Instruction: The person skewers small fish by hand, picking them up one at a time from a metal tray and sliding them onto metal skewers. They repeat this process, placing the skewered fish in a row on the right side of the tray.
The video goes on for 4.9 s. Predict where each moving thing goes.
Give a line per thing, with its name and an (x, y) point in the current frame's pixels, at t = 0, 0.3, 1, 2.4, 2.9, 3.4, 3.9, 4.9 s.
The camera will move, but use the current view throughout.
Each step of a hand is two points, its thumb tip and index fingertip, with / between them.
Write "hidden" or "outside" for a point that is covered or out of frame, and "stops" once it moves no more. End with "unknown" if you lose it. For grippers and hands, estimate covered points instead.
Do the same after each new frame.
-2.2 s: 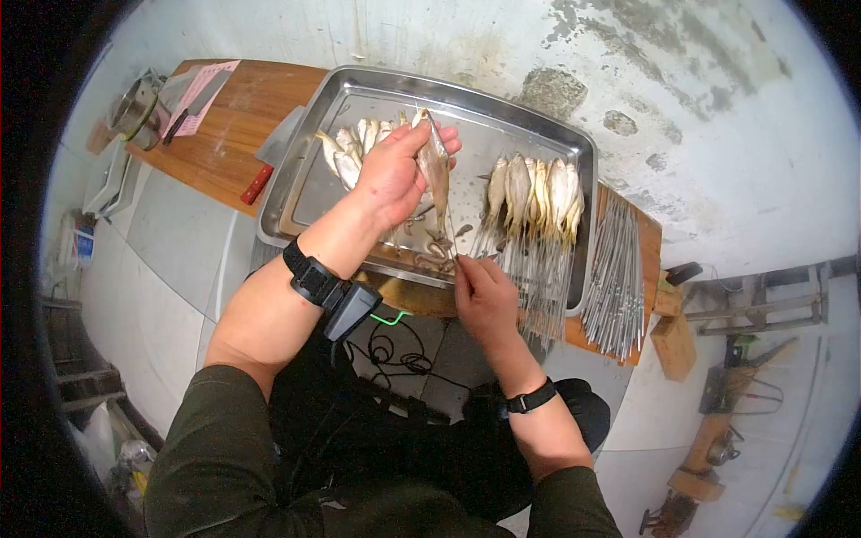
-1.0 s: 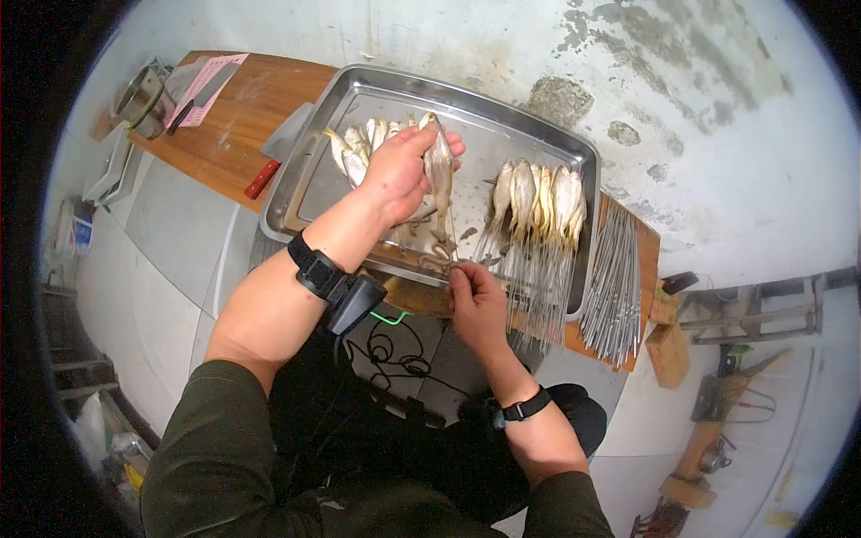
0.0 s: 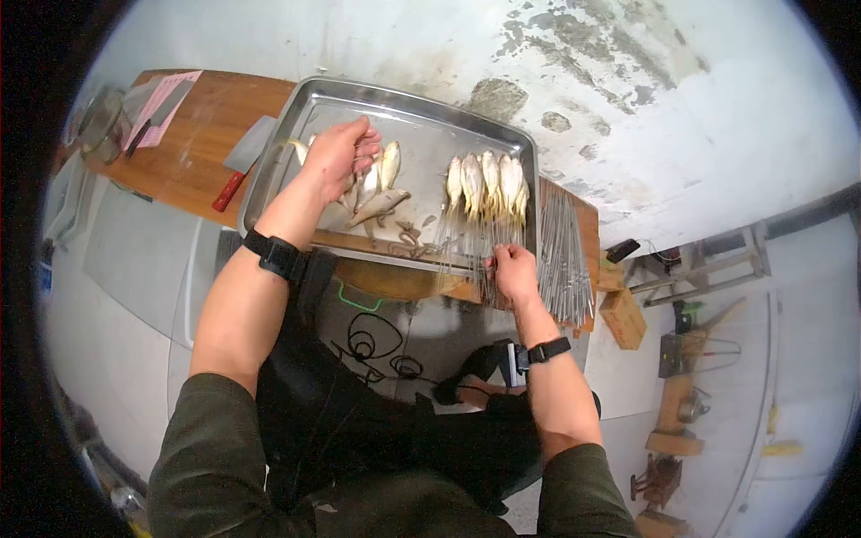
small silvery-white fish: (332, 170) (332, 170) (326, 178) (367, 132) (403, 139) (410, 141) (405, 125) (397, 115)
pair of metal skewers: hidden hidden hidden (574, 263) (438, 213) (437, 215) (432, 207) (432, 207)
left hand: (367, 121)/(373, 132) (344, 121)/(348, 125) (327, 177)/(301, 175) (367, 136)/(373, 127) (406, 149)/(410, 136) (417, 146)/(418, 134) (410, 132)/(410, 121) (403, 126)/(401, 108)
right hand: (496, 246)/(489, 255) (560, 269)/(557, 272) (509, 284)/(519, 280) (572, 289)/(568, 293) (455, 273)/(454, 270) (447, 268)/(444, 270) stops

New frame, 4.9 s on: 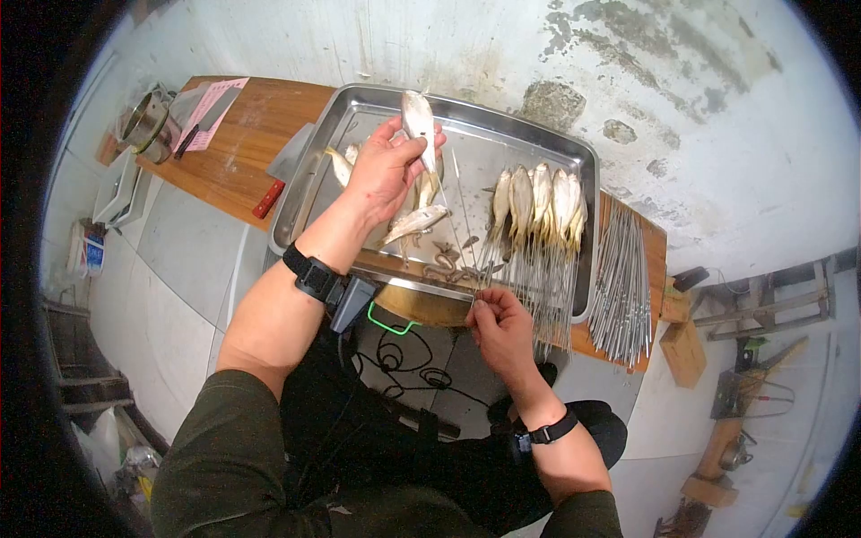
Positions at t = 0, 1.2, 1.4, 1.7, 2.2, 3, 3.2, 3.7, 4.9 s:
small silvery-white fish: (420, 128) (428, 138) (426, 137) (429, 139) (429, 141) (431, 146) (429, 144) stops
left hand: (424, 141)/(424, 119) (432, 145)/(433, 128) (431, 144)/(430, 126) (432, 144)/(433, 126) (433, 145)/(436, 133) (435, 145)/(441, 136) (431, 143)/(438, 135) (430, 139)/(438, 132) (421, 136)/(430, 130)
right hand: (478, 303)/(476, 297) (475, 305)/(473, 302) (474, 305)/(472, 302) (474, 303)/(472, 300) (475, 295)/(475, 291) (475, 289)/(475, 286) (475, 288)/(476, 285) stops

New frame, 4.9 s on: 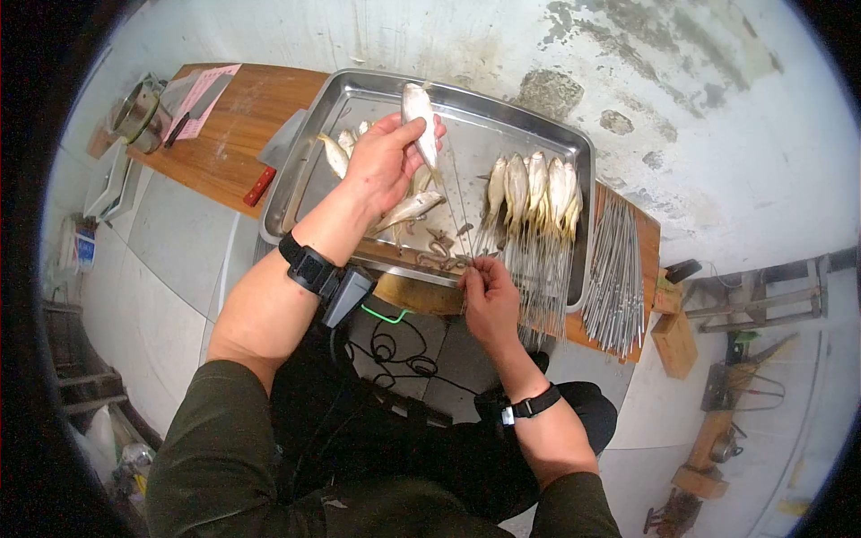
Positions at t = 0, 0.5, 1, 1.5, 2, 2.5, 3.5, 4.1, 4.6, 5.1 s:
small silvery-white fish: (421, 125) (426, 126) (428, 128) (427, 133) (433, 140) (432, 147) (457, 162) (433, 130) (421, 115) (422, 113)
left hand: (418, 121)/(428, 115) (426, 122)/(434, 117) (426, 123)/(436, 119) (424, 119)/(438, 118) (428, 122)/(443, 126) (420, 110)/(435, 114) (450, 154)/(454, 162) (433, 137)/(442, 135) (428, 132)/(431, 119) (432, 133)/(433, 117)
right hand: (471, 270)/(472, 267) (471, 268)/(473, 263) (470, 266)/(471, 263) (471, 267)/(471, 262) (470, 264)/(469, 261) (469, 265)/(469, 261) (479, 254)/(477, 251) (484, 263)/(488, 260) (478, 286)/(479, 266) (480, 286)/(482, 271)

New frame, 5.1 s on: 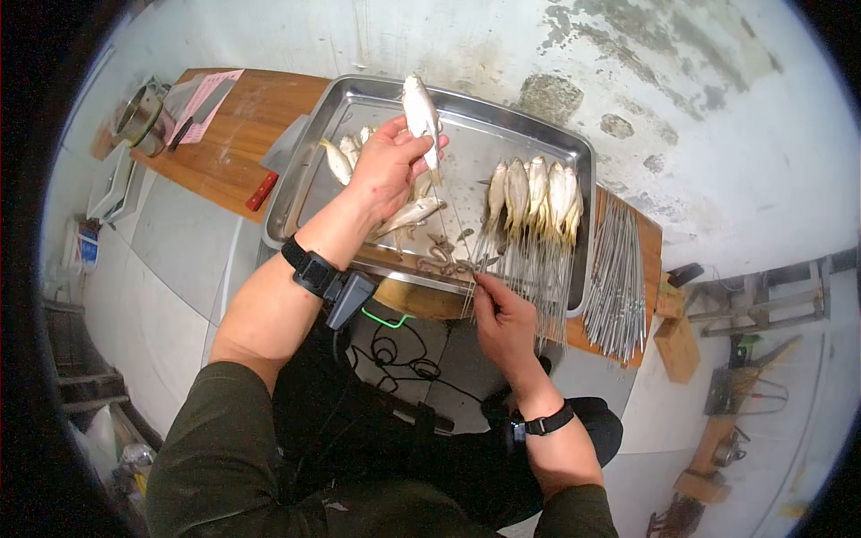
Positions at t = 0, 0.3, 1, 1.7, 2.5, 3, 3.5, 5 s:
small silvery-white fish: (421, 118) (420, 117) (419, 117) (424, 117) (422, 119) (422, 119) (424, 121) (432, 138)
right hand: (479, 291)/(481, 275) (478, 292)/(479, 276) (477, 291)/(478, 276) (475, 290)/(474, 274) (467, 284)/(469, 267) (463, 283)/(464, 266) (463, 280)/(465, 264) (464, 273)/(465, 260)

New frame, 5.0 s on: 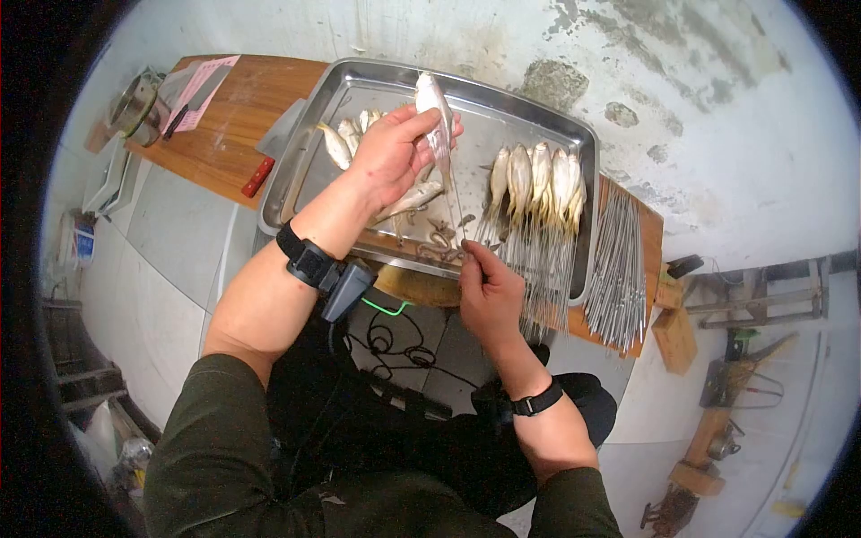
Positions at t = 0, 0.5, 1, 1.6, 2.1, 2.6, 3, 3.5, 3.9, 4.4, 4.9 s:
small silvery-white fish: (435, 121) (430, 118) (438, 129) (431, 126) (441, 129) (434, 128) (436, 132) (442, 144) (452, 157) (446, 159) (439, 152)
pair of metal skewers: (455, 207) (452, 210) (455, 213) (454, 215) (460, 213) (458, 214) (458, 215) (456, 221) (463, 228) (457, 231) (455, 228)
left hand: (434, 110)/(446, 111) (430, 109)/(443, 109) (432, 108)/(449, 113) (425, 102)/(444, 111) (442, 117)/(454, 114) (433, 113)/(447, 112) (430, 102)/(443, 102) (435, 113)/(448, 120) (453, 126)/(462, 133) (445, 125)/(451, 131) (437, 118)/(444, 124)

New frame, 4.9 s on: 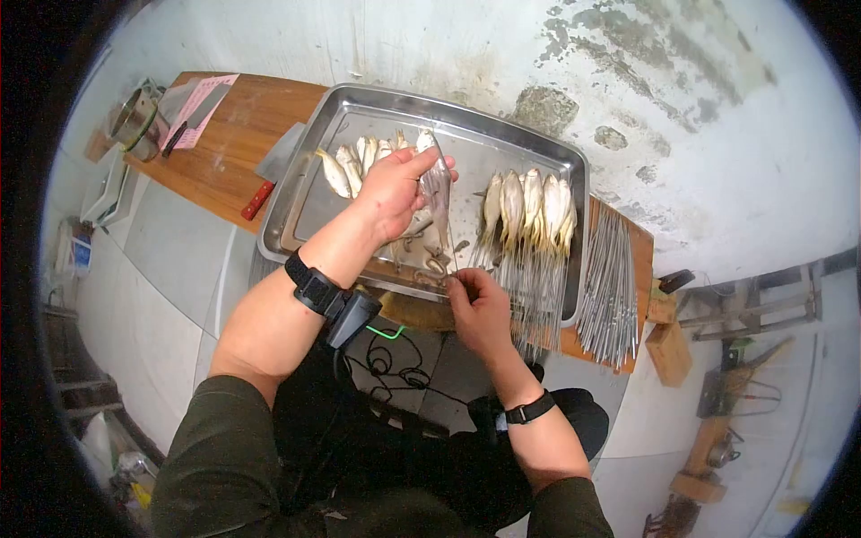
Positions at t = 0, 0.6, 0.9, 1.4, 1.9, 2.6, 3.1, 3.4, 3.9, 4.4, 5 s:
small silvery-white fish: (435, 182) (437, 187) (436, 178) (492, 200) (480, 197) stops
pair of metal skewers: (451, 256) (452, 255) (463, 254) (493, 267) (473, 270) stops
small yellowish fish: (412, 227) (412, 227) (412, 227) (412, 227) (412, 227) (422, 221) (417, 198) (413, 186) (425, 173) (447, 174) (446, 168)
pair of metal skewers: hidden hidden hidden hidden hidden hidden hidden (585, 289) (555, 291) (468, 256) (464, 255)
left hand: (433, 151)/(440, 157) (434, 154)/(447, 162) (430, 153)/(435, 162) (426, 166)/(428, 174) (402, 223)/(396, 210) (408, 222)/(402, 216) (406, 188)/(403, 200) (405, 172)/(411, 177) (423, 170)/(431, 161) (443, 172)/(450, 164) (443, 172)/(450, 163)
right hand: (451, 284)/(456, 279) (453, 277)/(454, 275) (470, 285)/(477, 272) (505, 266)/(508, 253) (596, 288)/(594, 290) (549, 307)/(556, 310) (549, 305)/(558, 309) (565, 310)/(567, 305) (564, 325)/(565, 335) (473, 309)/(476, 316) (474, 303)/(473, 307)

